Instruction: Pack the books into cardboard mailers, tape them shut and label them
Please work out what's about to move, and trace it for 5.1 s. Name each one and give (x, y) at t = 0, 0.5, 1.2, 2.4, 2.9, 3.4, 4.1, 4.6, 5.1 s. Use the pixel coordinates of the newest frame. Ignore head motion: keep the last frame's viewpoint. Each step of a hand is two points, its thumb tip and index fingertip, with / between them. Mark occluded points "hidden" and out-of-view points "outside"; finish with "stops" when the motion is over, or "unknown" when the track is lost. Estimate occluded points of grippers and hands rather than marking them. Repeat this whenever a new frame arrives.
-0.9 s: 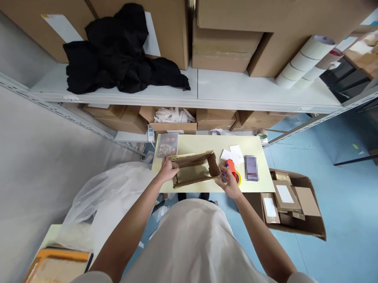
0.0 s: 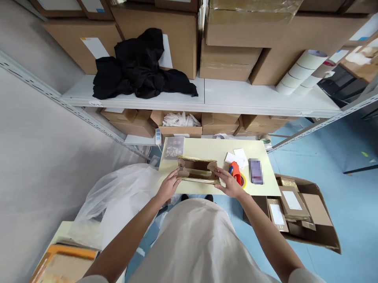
blue and orange tape dispenser: (237, 175) (237, 175) (237, 175) (236, 159) (213, 167) (215, 170) (214, 171) (216, 170) (212, 169)
left hand: (181, 179)/(183, 179) (181, 170)/(178, 160) (187, 174)/(188, 164) (197, 183)/(197, 171) (195, 177)/(196, 169) (198, 163)/(199, 165) (203, 167)/(203, 167) (203, 172)/(203, 171) (195, 171)/(196, 172)
right hand: (214, 186)/(212, 173) (215, 171)/(222, 157) (218, 172)/(217, 163) (242, 162)/(240, 167) (214, 159)/(222, 167) (217, 160)/(224, 168) (218, 162)/(225, 170) (219, 162)/(225, 170) (215, 162)/(221, 169)

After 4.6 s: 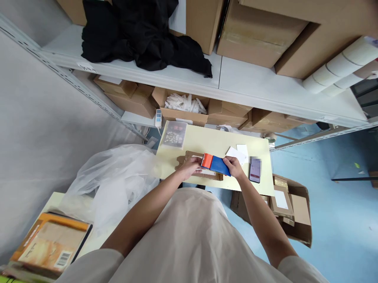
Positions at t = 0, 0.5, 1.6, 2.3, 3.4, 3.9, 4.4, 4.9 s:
brown cardboard mailer box: (203, 170) (203, 170) (203, 170) (203, 170) (203, 170) (203, 170) (203, 170) (199, 163)
blue and orange tape dispenser: (216, 164) (213, 163) (216, 166) (224, 167) (231, 169) (234, 170) stops
left hand: (203, 165)/(204, 164) (195, 163)/(196, 164) (184, 165)/(183, 162) (194, 176)/(201, 153) (221, 179)/(222, 157) (219, 177)/(222, 165) (205, 168)/(197, 149) (188, 174)/(184, 159)
right hand: (223, 158)/(228, 167) (220, 158)/(224, 166) (219, 161)/(225, 166) (229, 163)/(236, 169) (235, 164)/(240, 170) (235, 166)/(241, 171) (238, 172)/(240, 175) (229, 180)/(233, 171)

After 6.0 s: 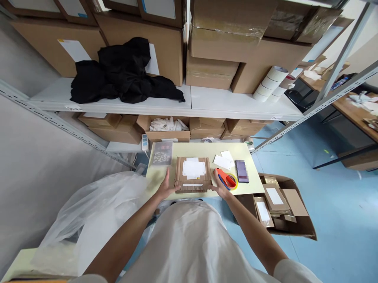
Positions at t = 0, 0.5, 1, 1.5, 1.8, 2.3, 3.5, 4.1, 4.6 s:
brown cardboard mailer box: (193, 175) (195, 174) (199, 176) (199, 178) (197, 176) (195, 165) (195, 168) (194, 166) (194, 171)
plastic-wrapped book: (162, 153) (162, 153) (162, 153) (162, 153) (162, 153) (162, 153) (162, 155) (178, 141) (194, 157)
left hand: (179, 185)/(169, 170) (174, 180)/(175, 176) (180, 172)/(174, 169) (192, 195)/(183, 171) (189, 197)/(179, 172) (187, 182)/(178, 161) (159, 166)/(153, 162) (161, 150)/(160, 141) (179, 160)/(182, 155)
right hand: (209, 186)/(214, 169) (216, 176)/(214, 170) (219, 172)/(216, 163) (214, 189)/(205, 167) (212, 191)/(209, 162) (204, 179)/(212, 158) stops

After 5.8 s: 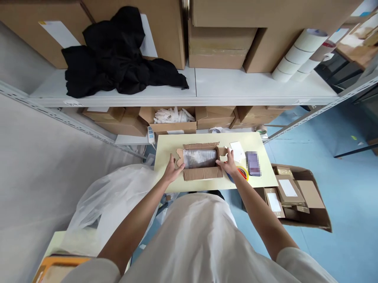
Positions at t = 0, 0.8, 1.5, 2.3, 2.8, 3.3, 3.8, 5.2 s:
blue and orange tape dispenser: (240, 173) (240, 173) (240, 173) (234, 171) (223, 153) (209, 158) (208, 159) (216, 158)
left hand: (185, 164)/(172, 151) (188, 168)/(188, 155) (188, 163)/(183, 151) (196, 174)/(197, 151) (195, 178)/(197, 155) (189, 159)/(189, 153) (196, 157)/(195, 155) (194, 177)/(197, 151)
right hand: (217, 161)/(228, 148) (217, 165)/(214, 156) (212, 162)/(210, 154) (229, 179)/(234, 174) (229, 151)/(232, 159) (208, 154)/(216, 158) (208, 155)/(217, 159) (212, 157)/(223, 159)

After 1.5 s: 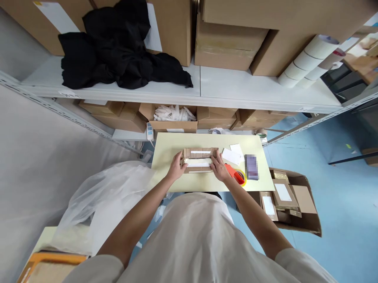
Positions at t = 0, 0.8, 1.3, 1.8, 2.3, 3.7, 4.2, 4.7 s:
blue and orange tape dispenser: (236, 175) (233, 175) (224, 157) (210, 161) (209, 162) (216, 161) (233, 163) (231, 163)
left hand: (187, 164)/(182, 152) (194, 175)/(197, 152) (193, 180)/(197, 157) (188, 161)/(189, 154) (196, 159)/(195, 157) (192, 179)/(196, 153) (195, 178)/(198, 155) (217, 178)/(217, 155)
right hand: (211, 165)/(210, 156) (227, 182)/(232, 177) (230, 155)/(233, 163) (208, 157)/(216, 161) (208, 158)/(218, 162) (213, 160)/(223, 163) (229, 162)/(237, 165) (229, 162)/(235, 165)

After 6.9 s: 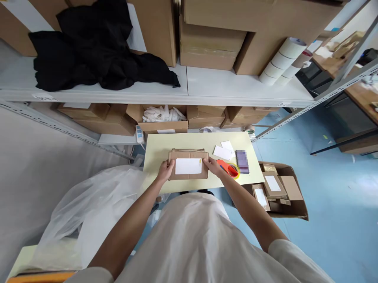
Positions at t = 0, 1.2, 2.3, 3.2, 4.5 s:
blue and orange tape dispenser: (229, 169) (229, 168) (227, 161) (222, 178) (213, 159)
left hand: (175, 162)/(175, 163) (201, 170)/(201, 150) (223, 147)/(218, 155) (203, 154)/(199, 153) (198, 149)/(196, 145)
right hand: (204, 161)/(203, 159) (223, 175)/(225, 173) (227, 168)/(225, 170) (219, 177)/(214, 182) (214, 158)/(208, 159)

